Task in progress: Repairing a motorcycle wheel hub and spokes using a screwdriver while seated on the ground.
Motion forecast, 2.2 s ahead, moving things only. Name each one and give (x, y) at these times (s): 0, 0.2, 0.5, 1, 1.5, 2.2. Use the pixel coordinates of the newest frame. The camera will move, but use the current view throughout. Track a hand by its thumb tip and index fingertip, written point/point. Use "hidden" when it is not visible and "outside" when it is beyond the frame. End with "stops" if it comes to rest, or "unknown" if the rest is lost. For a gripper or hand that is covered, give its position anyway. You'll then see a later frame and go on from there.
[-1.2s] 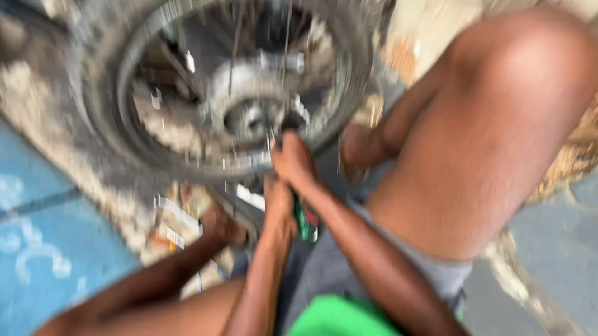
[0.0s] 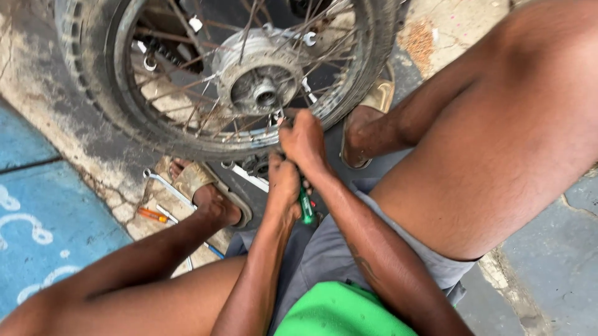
left hand: (293, 160)/(293, 153) (298, 157)/(297, 148) (297, 157)/(297, 148) (295, 157)/(292, 144) (300, 154)/(297, 148) (302, 151)/(300, 147)
right hand: (283, 125)/(286, 115) (288, 119)/(291, 108) (283, 126)/(283, 117) (288, 117)/(295, 113) stops

